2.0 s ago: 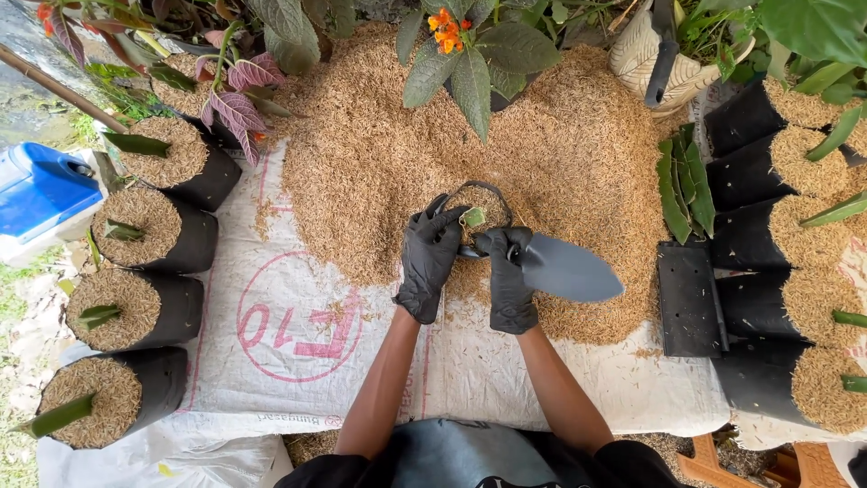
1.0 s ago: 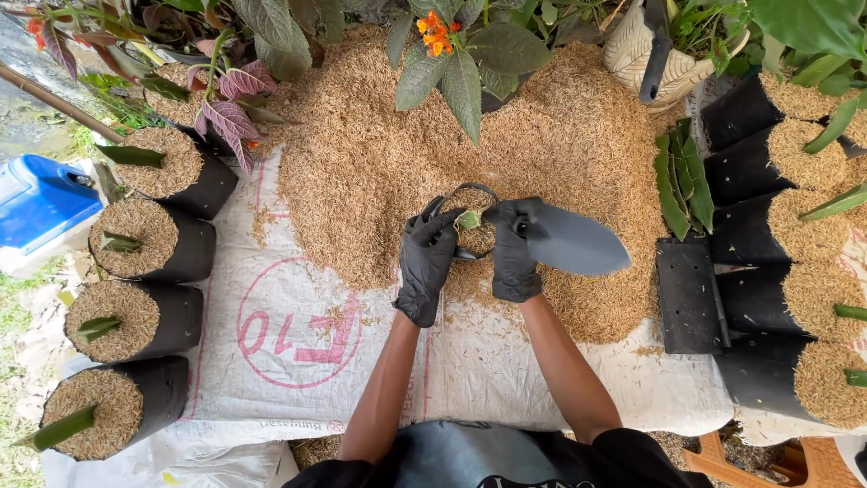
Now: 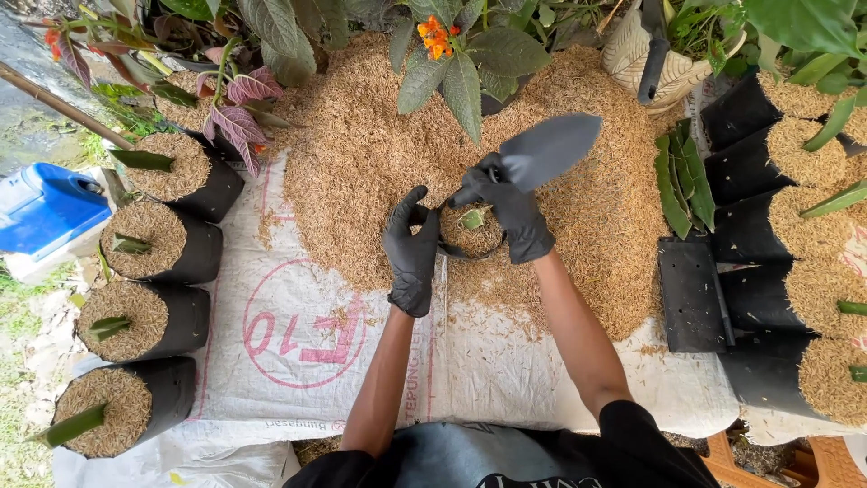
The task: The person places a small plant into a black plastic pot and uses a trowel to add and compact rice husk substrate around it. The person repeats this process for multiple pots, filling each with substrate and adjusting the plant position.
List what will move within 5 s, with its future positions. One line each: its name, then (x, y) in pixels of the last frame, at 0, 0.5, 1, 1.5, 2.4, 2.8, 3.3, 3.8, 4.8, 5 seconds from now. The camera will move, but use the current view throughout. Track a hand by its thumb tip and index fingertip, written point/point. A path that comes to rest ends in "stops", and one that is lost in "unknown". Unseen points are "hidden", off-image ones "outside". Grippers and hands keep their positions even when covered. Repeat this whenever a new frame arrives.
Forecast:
dark gray garden trowel: (536, 157) (537, 160) (558, 180) (559, 210) (579, 244) (569, 221) (561, 228) (561, 243) (551, 159) (496, 158)
left hand: (439, 212)/(426, 190) (441, 211)/(432, 193) (452, 219)/(457, 204) (476, 233)/(461, 216) (473, 233)/(459, 214) (473, 233)/(459, 213) (471, 236)/(458, 216) (444, 236)/(440, 210) (486, 261)/(434, 210) (485, 259)/(435, 208)
right hand: (460, 171)/(466, 174) (466, 175)/(471, 175) (489, 166)/(495, 173) (529, 192)/(518, 193) (505, 219)/(505, 225) (511, 195)/(514, 200) (507, 203)/(511, 207) (516, 217)/(523, 221) (580, 171)/(579, 167) (499, 159)/(499, 152)

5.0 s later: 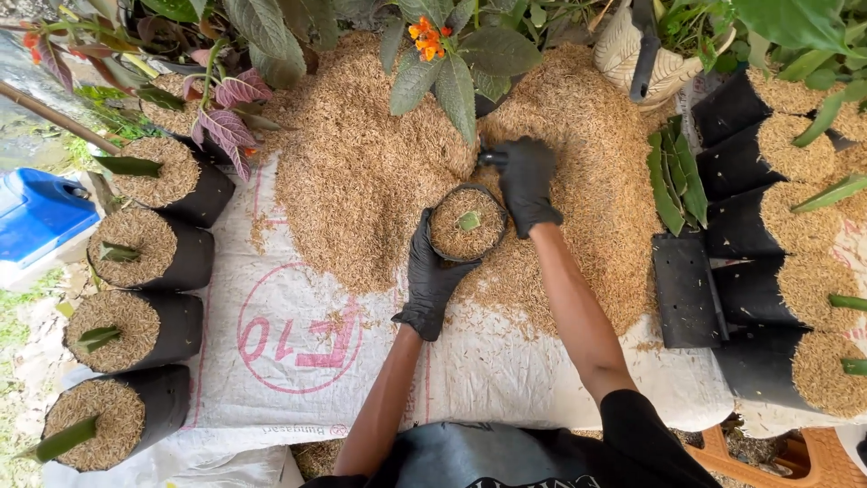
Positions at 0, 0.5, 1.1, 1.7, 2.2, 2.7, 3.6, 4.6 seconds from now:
dark gray garden trowel: (490, 159) (470, 162) (541, 216) (514, 249) (511, 202) (542, 238) (536, 236) (573, 240)
left hand: (481, 262)/(429, 211) (482, 254)/(436, 212) (474, 259)/(423, 217) (466, 286)/(470, 260) (436, 241)/(441, 208) (428, 239)/(446, 224) (468, 242)/(461, 203) (464, 232)/(458, 212)
right hand: (493, 160)/(493, 153) (519, 160)/(510, 156) (582, 236)/(579, 211) (549, 266)/(546, 247) (557, 213)/(562, 196) (585, 254)/(583, 229) (581, 246)/(585, 222) (519, 213)/(508, 207)

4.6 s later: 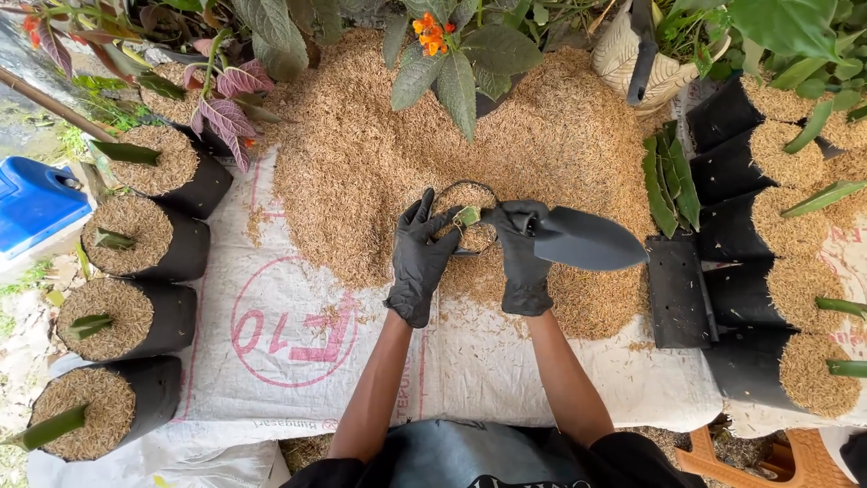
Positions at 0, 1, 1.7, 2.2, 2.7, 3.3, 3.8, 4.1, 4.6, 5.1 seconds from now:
dark gray garden trowel: (570, 237) (553, 201) (575, 228) (575, 264) (572, 255) (565, 244) (574, 236) (558, 201) (565, 204) (577, 218)
left hand: (463, 228)/(457, 208) (467, 228)/(461, 207) (464, 231)/(459, 209) (461, 232)/(458, 210) (470, 239)/(459, 210) (459, 240)/(458, 211) (456, 208)/(448, 183) (455, 206)/(448, 191) (457, 206)/(461, 202) (456, 207)/(460, 203)
right hand: (518, 210)/(507, 204) (496, 183)/(491, 183) (531, 220)/(524, 216) (511, 231)/(503, 229) (490, 221)/(495, 222) (515, 220)/(514, 210) (509, 206)/(518, 207) (500, 184)/(506, 196) (496, 191)/(492, 201) (548, 199)/(544, 203)

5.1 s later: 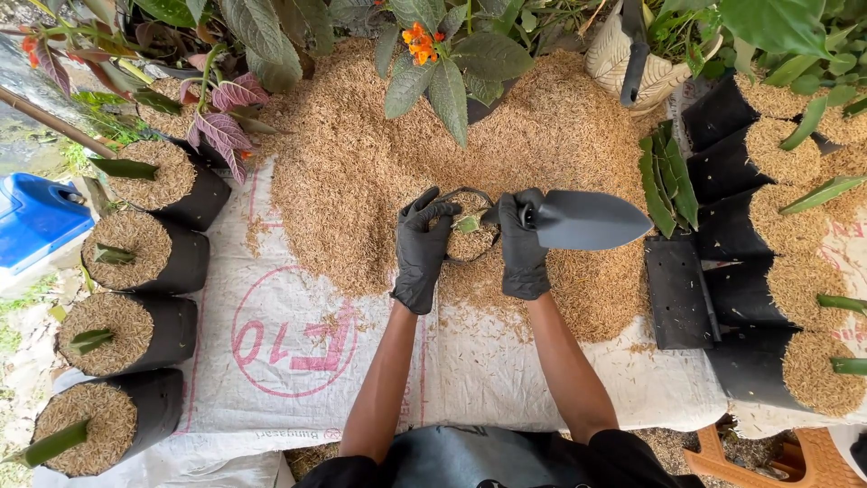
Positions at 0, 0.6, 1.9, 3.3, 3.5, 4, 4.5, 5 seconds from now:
dark gray garden trowel: (572, 220) (561, 208) (543, 186) (554, 192) (566, 189) (568, 235) (614, 259) (538, 196)
left hand: (451, 211)/(455, 208) (450, 208)/(444, 184) (448, 206)/(445, 189) (440, 223)/(429, 203) (438, 222)/(433, 206) (456, 240)/(447, 219) stops
right hand: (543, 202)/(539, 205) (515, 200)/(522, 193) (516, 174)/(508, 168) (528, 176)/(518, 163) (527, 181)/(526, 174) (545, 214)/(539, 210) (551, 214)/(551, 216) (556, 207)/(565, 201)

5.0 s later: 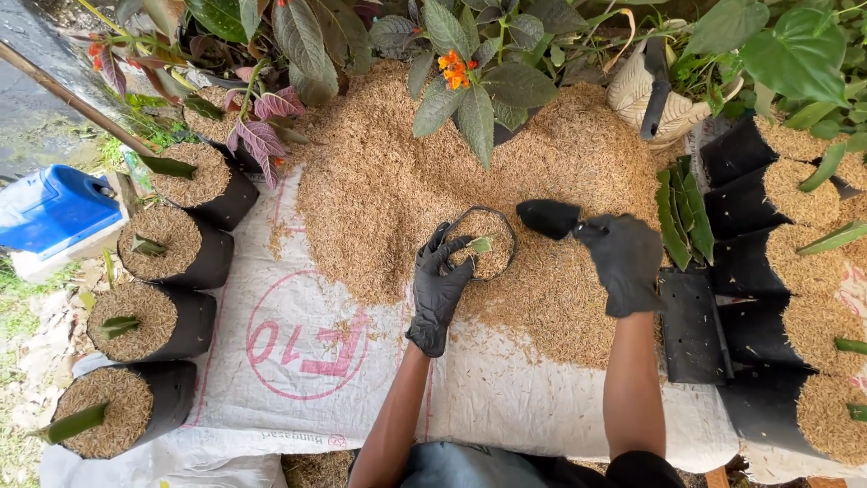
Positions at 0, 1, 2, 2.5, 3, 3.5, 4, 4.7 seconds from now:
dark gray garden trowel: (558, 221) (468, 186) (531, 239) (538, 288) (538, 273) (523, 217) (554, 265) (529, 229)
left hand: (473, 261)/(467, 241) (498, 281)/(426, 224) (498, 274)/(441, 229) (477, 281)/(456, 264) (455, 287)/(464, 265) (449, 248)/(467, 213) (447, 258)/(467, 252) (449, 241)/(461, 212)
right hand: (576, 233)/(585, 228) (501, 202)/(501, 185) (568, 267)/(572, 248) (582, 305)/(582, 284) (592, 291)/(590, 274) (560, 243)/(570, 222) (590, 294)/(601, 272) (558, 256)/(575, 240)

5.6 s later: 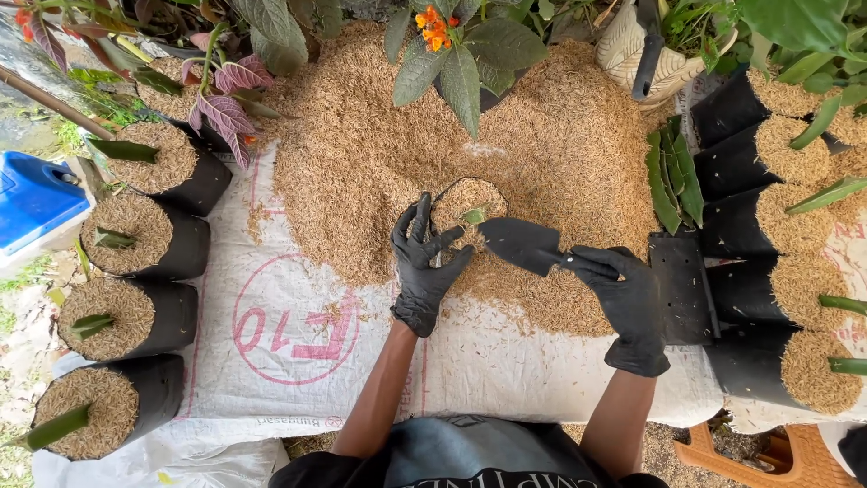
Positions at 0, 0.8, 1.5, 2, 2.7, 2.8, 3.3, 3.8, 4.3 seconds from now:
dark gray garden trowel: (534, 248) (572, 228) (569, 204) (586, 225) (569, 249) (573, 255) (564, 250) (568, 230) (569, 202)
left hand: (472, 248)/(451, 218) (463, 232)/(420, 187) (468, 225)/(457, 201) (465, 230)/(423, 193) (465, 227)/(461, 204) (466, 228)/(461, 204) (457, 212)/(465, 200) (461, 200)/(460, 183) (464, 192)/(467, 170)
right hand: (579, 265)/(579, 246) (545, 215)/(517, 202) (533, 185)/(514, 178) (565, 204)/(549, 206) (495, 226)/(495, 232) (500, 231)/(503, 232) (490, 214)/(494, 216) (491, 205)/(496, 207) (488, 191)/(493, 194)

